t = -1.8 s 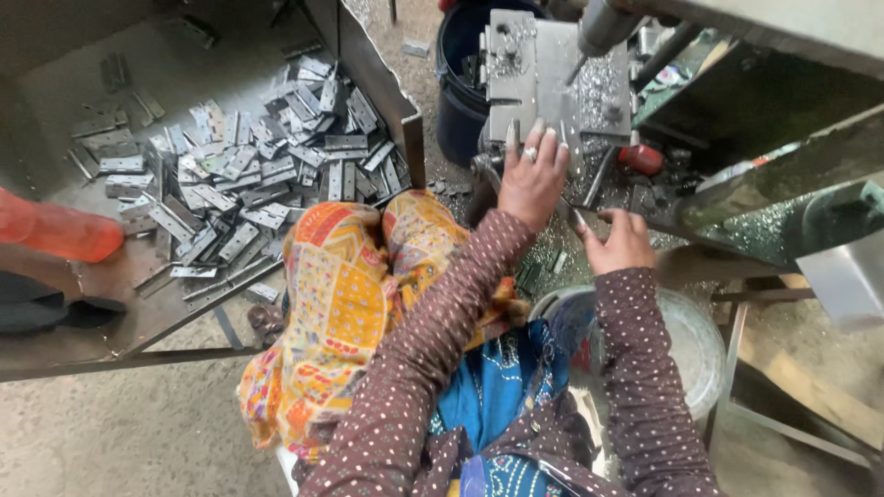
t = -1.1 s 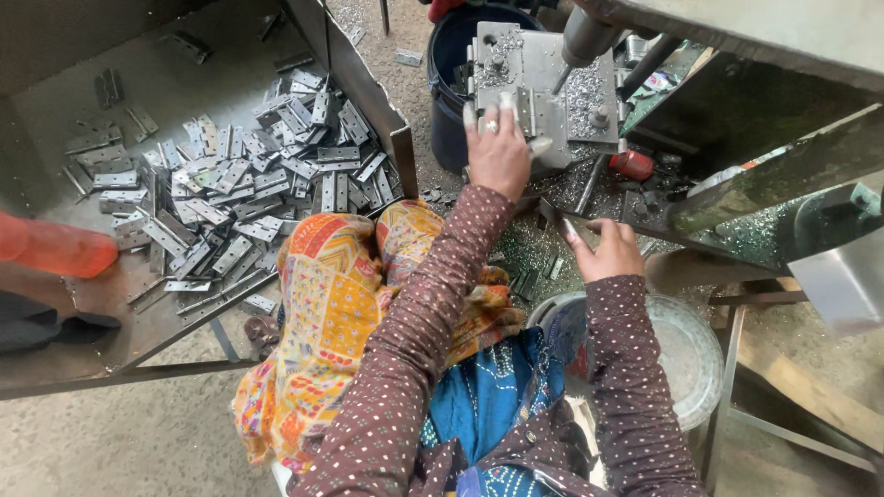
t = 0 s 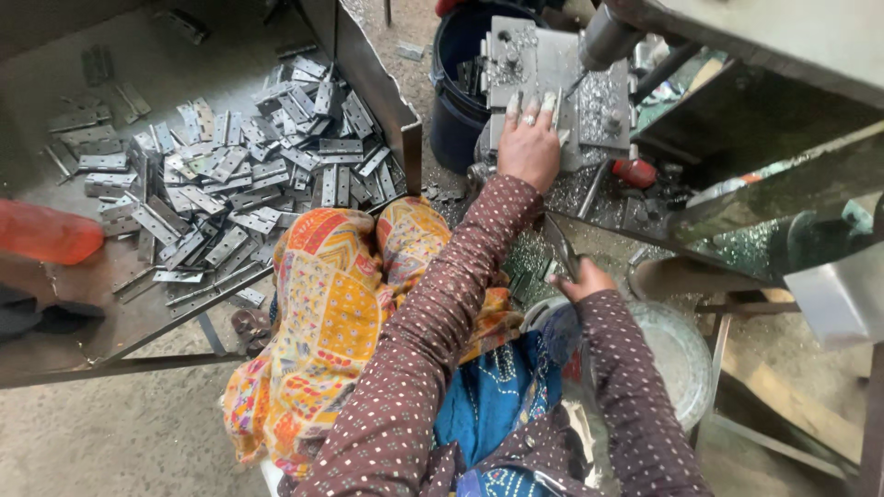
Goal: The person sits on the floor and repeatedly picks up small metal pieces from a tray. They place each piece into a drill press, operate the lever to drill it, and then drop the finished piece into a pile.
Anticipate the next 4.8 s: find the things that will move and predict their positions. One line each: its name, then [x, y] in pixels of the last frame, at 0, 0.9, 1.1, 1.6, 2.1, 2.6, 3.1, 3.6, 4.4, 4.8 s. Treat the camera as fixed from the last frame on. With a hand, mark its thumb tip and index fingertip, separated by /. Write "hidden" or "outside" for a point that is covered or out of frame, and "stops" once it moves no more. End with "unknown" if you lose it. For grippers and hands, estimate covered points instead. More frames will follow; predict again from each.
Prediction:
metal feed lever: [564, 250] [557, 254] [556, 243] [567, 233] [560, 233] [568, 225] [567, 231] [569, 229] [561, 247] [558, 251]
steel hinge: [552, 106] [547, 79] [528, 73] [551, 71] [551, 71] [551, 71] [551, 71] [551, 71] [552, 55] [551, 27]
steel hinge: hidden hidden hidden hidden [299, 124] [500, 103] [541, 124] [537, 122] [543, 99] [546, 85]
left hand: [557, 133]/[551, 129] [557, 118]/[547, 131] [529, 117]/[525, 109] [328, 172]/[327, 157] [325, 159]/[320, 150] [537, 129]/[520, 95] [551, 156]/[533, 139] [551, 156]/[540, 151] [560, 125]/[547, 118] [553, 116]/[544, 114]
right hand: [549, 277]/[576, 269] [552, 271]/[572, 276] [548, 269]/[569, 261] [568, 266]/[594, 268] [563, 268]/[591, 272] [559, 251]/[585, 242] [557, 254]/[587, 252] [559, 253]/[591, 252] [555, 270]/[574, 270] [549, 271]/[572, 269]

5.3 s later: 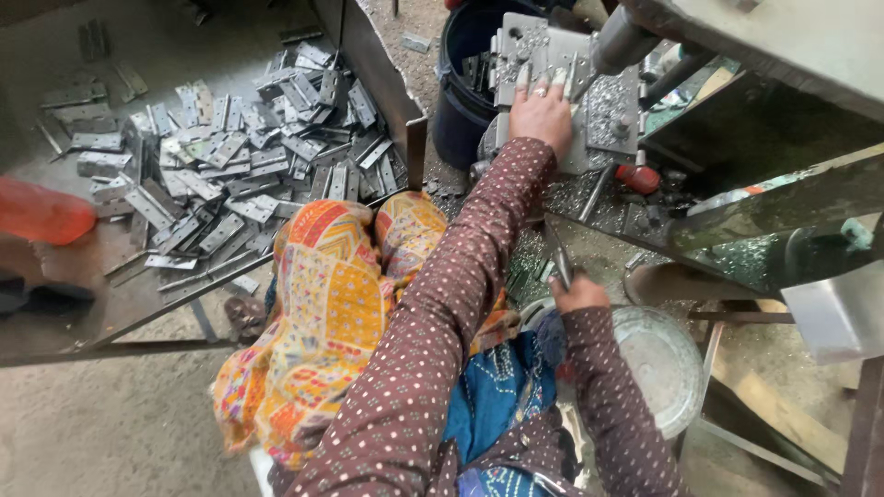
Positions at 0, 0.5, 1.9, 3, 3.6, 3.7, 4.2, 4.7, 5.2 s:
metal feed lever: [559, 258] [576, 234] [557, 255] [535, 265] [554, 255] [571, 262] [570, 233] [585, 244] [579, 236]
steel hinge: hidden [564, 155] [564, 115] [529, 125] [569, 93] [577, 87] stops
steel hinge: hidden hidden hidden hidden hidden hidden [260, 158] [362, 113] [548, 132]
left hand: [567, 111]/[561, 112] [553, 180]/[561, 160] [557, 144]/[551, 145] [496, 150]/[497, 139] [255, 148]/[220, 134] [212, 180]/[183, 163] [273, 179]/[268, 165] [369, 128]/[358, 88] [548, 168]/[566, 134]
right hand: [551, 278]/[571, 282] [574, 252]/[594, 244] [542, 282]/[568, 276] [534, 311]/[541, 307] [549, 273]/[571, 266] [562, 279]/[589, 278] [566, 256]/[587, 257] [577, 262]/[600, 259] [570, 253]/[594, 254]

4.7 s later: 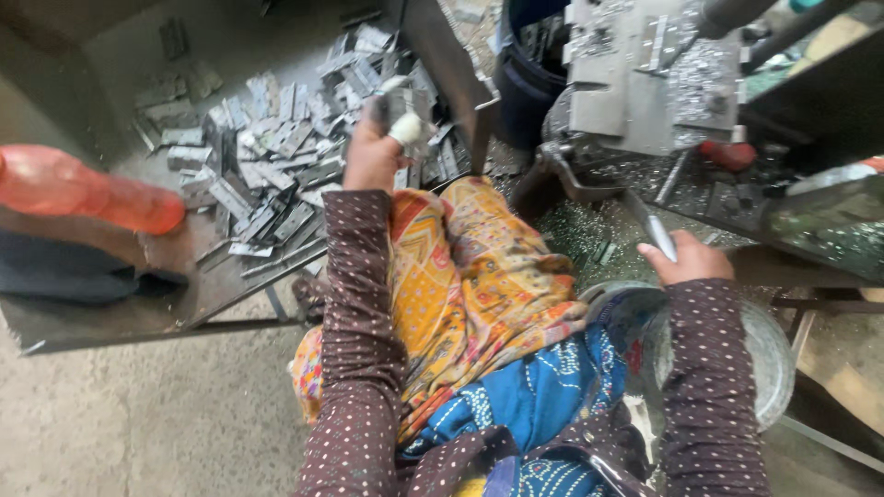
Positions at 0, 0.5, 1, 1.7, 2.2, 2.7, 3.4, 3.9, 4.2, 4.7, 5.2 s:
metal feed lever: [651, 225] [643, 217] [642, 217] [641, 218] [636, 221] [635, 220] [626, 230] [624, 227] [642, 215] stops
steel hinge: [658, 43] [658, 43] [658, 43] [658, 43] [658, 43] [644, 21] hidden hidden hidden hidden hidden
steel hinge: [401, 108] [604, 105] [594, 101] [623, 118] [625, 122] [633, 73] [637, 52] [643, 25] hidden hidden hidden
steel hinge: hidden hidden [619, 115] [645, 135] [648, 125] [648, 121] [646, 121] [644, 121] [642, 121] [605, 84] [629, 95]
left hand: [408, 122]/[395, 82] [605, 146]/[625, 105] [606, 146]/[595, 109] [620, 149]/[620, 125] [630, 153]/[620, 138] [628, 106]/[623, 102] [624, 97]/[617, 101] [637, 79]/[624, 79] [628, 151]/[634, 120] [633, 94]/[631, 77] [629, 140]/[626, 113]
right hand: [642, 246]/[669, 240] [633, 236]/[662, 235] [623, 242]/[659, 238] [625, 244]/[661, 240] [622, 246]/[658, 243] [621, 248]/[647, 251] [613, 261]/[633, 267] [614, 261]/[636, 267] [664, 218]/[686, 210] [663, 222]/[683, 213] [662, 223]/[678, 215]

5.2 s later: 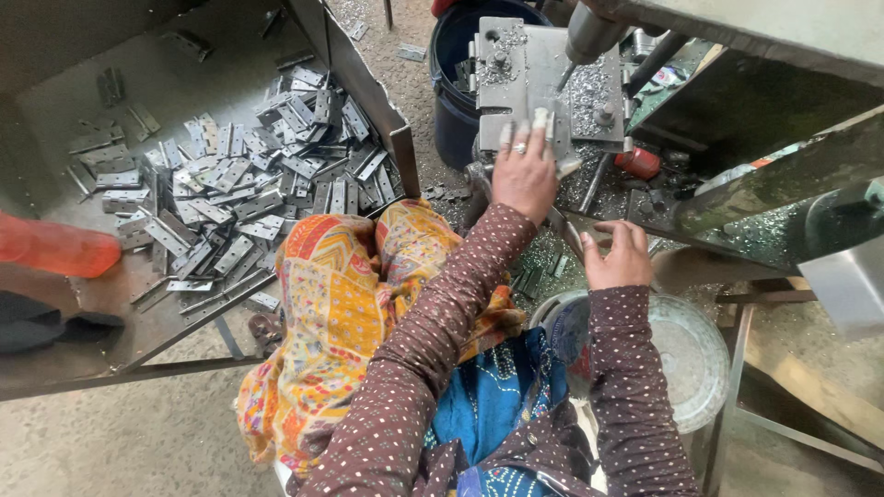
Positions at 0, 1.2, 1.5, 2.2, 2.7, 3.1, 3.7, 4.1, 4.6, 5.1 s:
metal feed lever: [566, 229] [562, 242] [560, 247] [564, 244] [563, 229] [560, 224] [556, 222] [573, 227] [576, 229] [578, 218]
steel hinge: [544, 124] [548, 93] [550, 84] [542, 60] [555, 58] stops
steel hinge: hidden hidden hidden hidden hidden [234, 208] [225, 143] [244, 146] [516, 107] [513, 121]
left hand: [549, 164]/[545, 140] [546, 124]/[544, 118] [552, 112]/[542, 118] [545, 115]/[541, 111] [261, 188]/[263, 186] [243, 218]/[240, 201] [237, 148]/[193, 145] [264, 153]/[215, 138] [516, 122]/[527, 96] [534, 166]/[526, 141]
right hand: [585, 237]/[599, 230] [554, 272]/[576, 272] [556, 269]/[579, 267] [557, 269]/[579, 266] [559, 262]/[587, 265] [557, 256]/[583, 259] [554, 253]/[580, 254] [565, 256]/[594, 252] [571, 248]/[600, 244] [572, 247]/[603, 246]

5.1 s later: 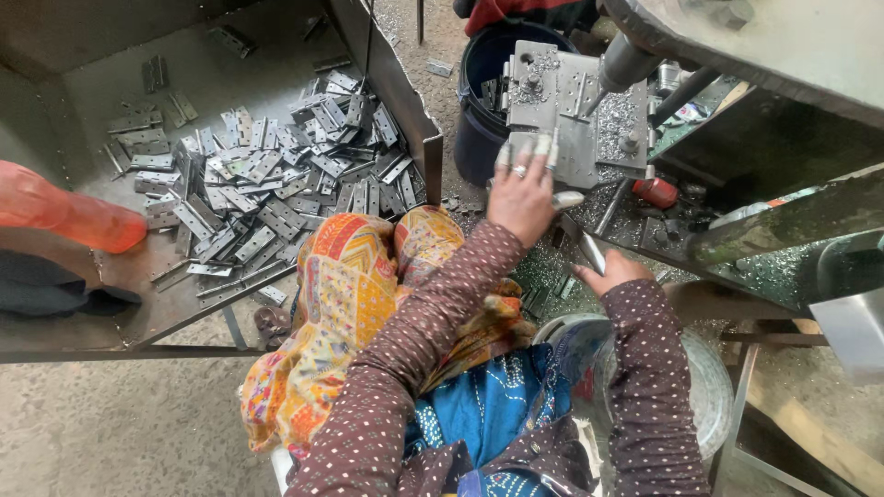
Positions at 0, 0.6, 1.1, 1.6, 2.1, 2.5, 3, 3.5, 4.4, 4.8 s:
metal feed lever: [584, 244] [585, 245] [586, 244] [576, 256] [580, 263] [574, 264] [578, 249] [578, 244] [577, 265] [586, 253]
steel hinge: [579, 94] [579, 94] [574, 84] [574, 80] [581, 61] hidden hidden hidden hidden hidden
steel hinge: [532, 146] [557, 143] [563, 125] [564, 122] [570, 113] [574, 92] hidden hidden hidden hidden
steel hinge: hidden [580, 145] hidden hidden hidden hidden [577, 166] [558, 138] [573, 126] [576, 130]
left hand: [548, 191]/[542, 166] [565, 175]/[559, 164] [568, 161]/[563, 154] [568, 149]/[561, 149] [565, 147]/[565, 142] [568, 131]/[564, 136] [566, 185]/[570, 169] [539, 148]/[537, 126] [569, 155]/[569, 138] [567, 157]/[568, 147]
right hand: [576, 271]/[607, 274] [574, 267]/[607, 268] [577, 266]/[609, 265] [569, 280]/[591, 287] [570, 285]/[595, 289] [564, 295]/[578, 297] [586, 261]/[612, 248] [586, 259]/[606, 251] [568, 282]/[595, 276] [574, 279]/[602, 272]

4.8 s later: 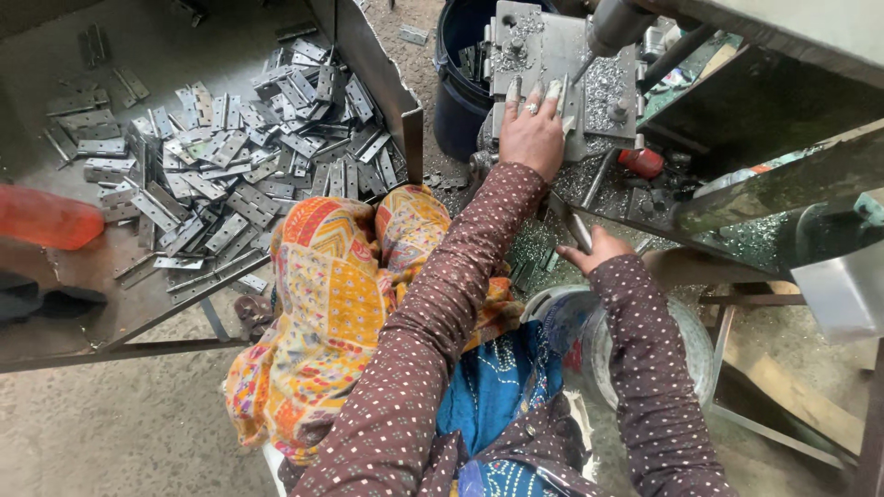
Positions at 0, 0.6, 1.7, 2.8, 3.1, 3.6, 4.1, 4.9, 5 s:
metal feed lever: [573, 226] [562, 247] [551, 229] [564, 233] [566, 234] [567, 235] [564, 235] [567, 243] [568, 229]
steel hinge: [559, 98] [556, 78] [551, 66] [551, 66] [551, 66] [558, 50] [558, 37] [559, 27] hidden
steel hinge: hidden hidden [320, 161] [536, 130] [530, 129] [553, 97] [552, 80] [551, 72] [553, 91]
left hand: [552, 128]/[552, 117] [555, 109]/[550, 107] [343, 157]/[320, 153] [526, 158]/[522, 131] [556, 166]/[533, 138] [554, 125]/[551, 118] [557, 119]/[548, 114] [548, 113]/[545, 113] [547, 147]/[547, 137]
right hand: [561, 254]/[589, 245] [556, 263]/[579, 258] [545, 257]/[574, 258] [555, 257]/[583, 257] [556, 255]/[584, 254] [558, 260]/[581, 258] [558, 261]/[580, 264] [559, 260]/[580, 263] [566, 243]/[588, 236]

